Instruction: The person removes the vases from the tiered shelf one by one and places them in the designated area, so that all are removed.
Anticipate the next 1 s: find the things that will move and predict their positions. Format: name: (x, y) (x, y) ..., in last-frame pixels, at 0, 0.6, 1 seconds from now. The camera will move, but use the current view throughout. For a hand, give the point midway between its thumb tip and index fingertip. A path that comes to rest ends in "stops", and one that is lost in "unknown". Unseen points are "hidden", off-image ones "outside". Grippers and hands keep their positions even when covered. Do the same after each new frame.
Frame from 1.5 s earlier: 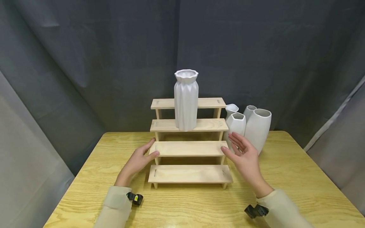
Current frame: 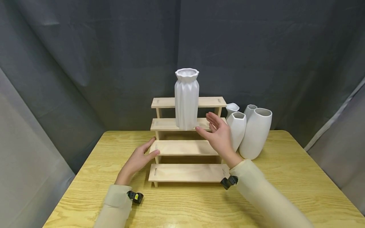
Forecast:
right hand: (207, 120) (197, 113) (194, 109)

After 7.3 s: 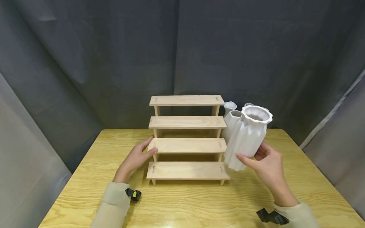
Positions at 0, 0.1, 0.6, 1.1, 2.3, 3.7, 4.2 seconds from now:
white ribbed vase with fluted rim: (247, 139) (248, 139) (250, 142) (247, 143) (243, 144) (241, 147) (240, 149)
right hand: (246, 147) (248, 147) (250, 149) (248, 149) (243, 149) (241, 151) (241, 152)

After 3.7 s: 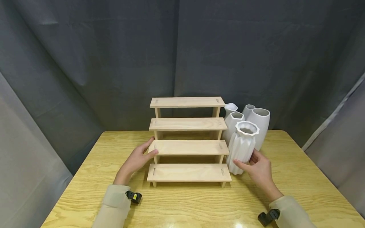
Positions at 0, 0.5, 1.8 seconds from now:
right hand: (243, 152) (242, 154) (251, 152)

